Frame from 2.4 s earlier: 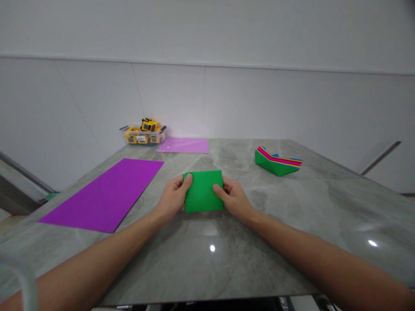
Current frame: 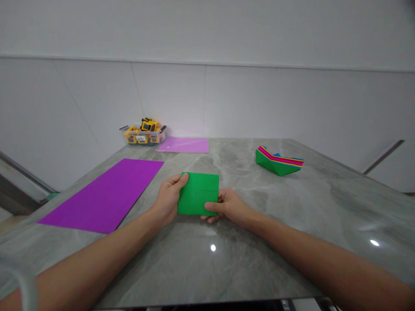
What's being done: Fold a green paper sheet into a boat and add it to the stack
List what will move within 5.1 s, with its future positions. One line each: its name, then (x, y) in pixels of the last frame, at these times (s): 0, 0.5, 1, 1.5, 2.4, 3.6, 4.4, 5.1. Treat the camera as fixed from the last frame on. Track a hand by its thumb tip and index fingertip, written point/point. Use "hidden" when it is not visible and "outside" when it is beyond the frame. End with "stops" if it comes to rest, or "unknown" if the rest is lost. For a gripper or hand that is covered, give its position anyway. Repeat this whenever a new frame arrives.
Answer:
folded green paper: (198, 194) (200, 194) (200, 188) (199, 188) (203, 191) (198, 187) (199, 181) (208, 189)
left hand: (193, 175)/(194, 182) (192, 171)/(194, 185) (200, 180)/(200, 187) (198, 180)/(199, 181) (207, 190)/(206, 189) (203, 184)/(202, 182) (198, 178)/(200, 179) (197, 182)/(206, 186)
right hand: (203, 207)/(200, 208) (204, 208)/(201, 209) (204, 205)/(206, 215) (206, 199)/(212, 213) (207, 200)/(209, 212) (205, 200)/(217, 220) (211, 191)/(223, 214) (197, 223)/(200, 228)

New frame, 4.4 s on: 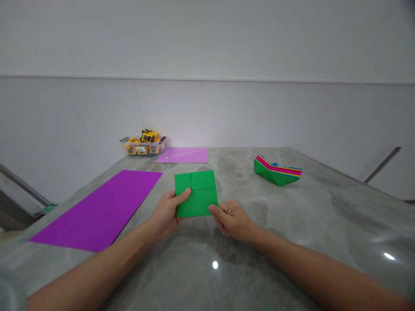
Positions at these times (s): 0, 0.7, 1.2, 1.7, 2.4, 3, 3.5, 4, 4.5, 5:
folded green paper: (196, 194) (206, 202) (202, 202) (205, 201) (201, 210) (199, 219) (202, 207) (200, 208) (202, 206) (204, 206)
left hand: (195, 190)/(198, 191) (194, 194)/(203, 199) (204, 202)/(204, 209) (205, 206)/(200, 213) (197, 194)/(200, 199) (193, 192)/(186, 206) (191, 187)/(188, 204) (196, 194)/(198, 204) (191, 191)/(189, 206) (192, 187)/(199, 195)
right hand: (208, 205)/(221, 229) (194, 240)/(198, 244) (213, 193)/(215, 207) (219, 194)/(214, 198) (211, 209)/(216, 220) (210, 215)/(218, 226) (213, 204)/(218, 221) (208, 215)/(216, 233) (207, 211)/(214, 228) (209, 210)/(216, 228)

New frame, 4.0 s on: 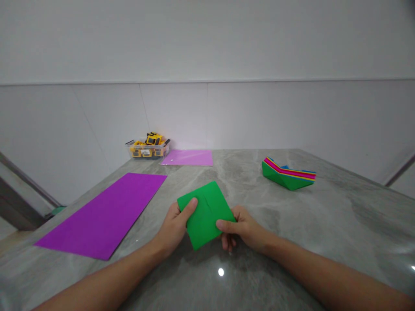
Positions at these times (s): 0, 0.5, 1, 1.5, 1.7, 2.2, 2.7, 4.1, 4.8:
folded green paper: (206, 214) (208, 213) (210, 212) (209, 212) (208, 211) (208, 213) (207, 214) (209, 216) (212, 201)
left hand: (201, 200)/(204, 210) (197, 196)/(194, 212) (198, 192)/(205, 200) (202, 200)/(206, 201) (203, 201)/(206, 203) (198, 193)/(203, 203) (194, 189)/(195, 205) (202, 196)/(208, 203) (192, 190)/(200, 198)
right hand: (215, 222)/(224, 242) (214, 218)/(221, 237) (216, 217)/(223, 237) (215, 220)/(220, 239) (213, 215)/(218, 233) (215, 216)/(211, 214) (214, 217)/(214, 219) (216, 217)/(213, 225) (220, 206)/(214, 208)

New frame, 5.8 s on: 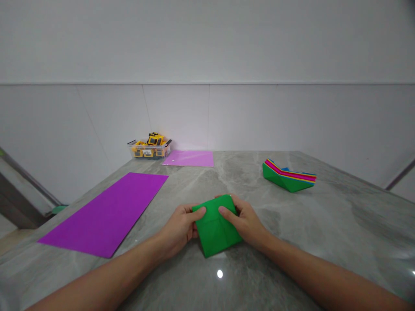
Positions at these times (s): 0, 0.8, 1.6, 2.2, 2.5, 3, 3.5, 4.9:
folded green paper: (217, 225) (216, 223) (209, 221) (207, 220) (210, 217) (210, 209) (209, 209) (213, 216)
left hand: (211, 210)/(214, 213) (197, 198)/(215, 212) (198, 201)/(210, 204) (200, 201)/(209, 203) (198, 199)/(208, 199) (192, 195)/(207, 201) (194, 195)/(213, 204) (210, 216)/(201, 213)
right hand: (219, 208)/(216, 207) (219, 207)/(220, 212) (219, 226)/(200, 203) (219, 221)/(203, 196) (218, 207)/(219, 184) (218, 206)/(214, 192) (217, 208)/(211, 201) (219, 224)/(208, 211)

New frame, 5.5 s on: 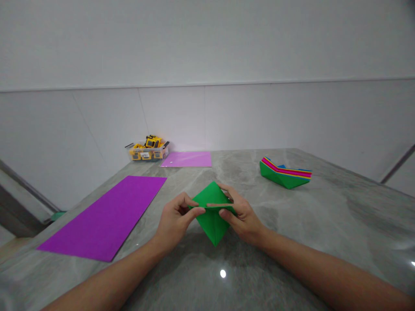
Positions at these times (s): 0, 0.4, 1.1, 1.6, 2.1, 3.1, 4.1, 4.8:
folded green paper: (213, 213) (214, 212) (217, 210) (213, 219) (209, 220) (209, 231) (206, 224) (207, 225)
left hand: (203, 208)/(195, 212) (202, 207)/(187, 213) (202, 207)/(186, 216) (212, 220)/(213, 218) (208, 216)/(213, 219) (215, 228)/(210, 213) (204, 210)/(201, 230) (209, 216)/(209, 225)
right hand: (220, 213)/(208, 211) (222, 211)/(211, 215) (223, 214)/(211, 209) (213, 221)/(203, 214) (210, 222)/(203, 211) (214, 229)/(213, 227) (223, 206)/(214, 208) (223, 209)/(218, 222)

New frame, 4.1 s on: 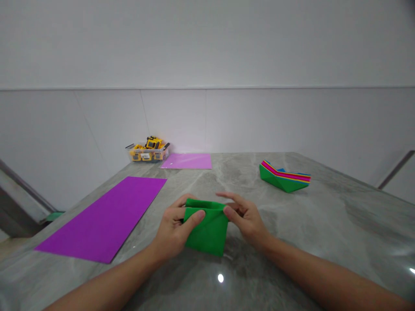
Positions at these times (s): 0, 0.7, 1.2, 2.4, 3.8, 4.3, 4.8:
folded green paper: (206, 226) (207, 227) (209, 226) (208, 235) (205, 245) (204, 246) (204, 251)
left hand: (204, 212)/(201, 232) (209, 218)/(209, 227) (214, 229)/(219, 223) (213, 222)/(205, 232) (210, 223)/(192, 238) (211, 224)/(190, 238) (214, 231)/(190, 245)
right hand: (224, 208)/(215, 210) (223, 212)/(218, 224) (217, 224)/(218, 229) (218, 220)/(221, 231) (235, 205)/(232, 236) (226, 215)/(235, 237) (216, 231)/(238, 240)

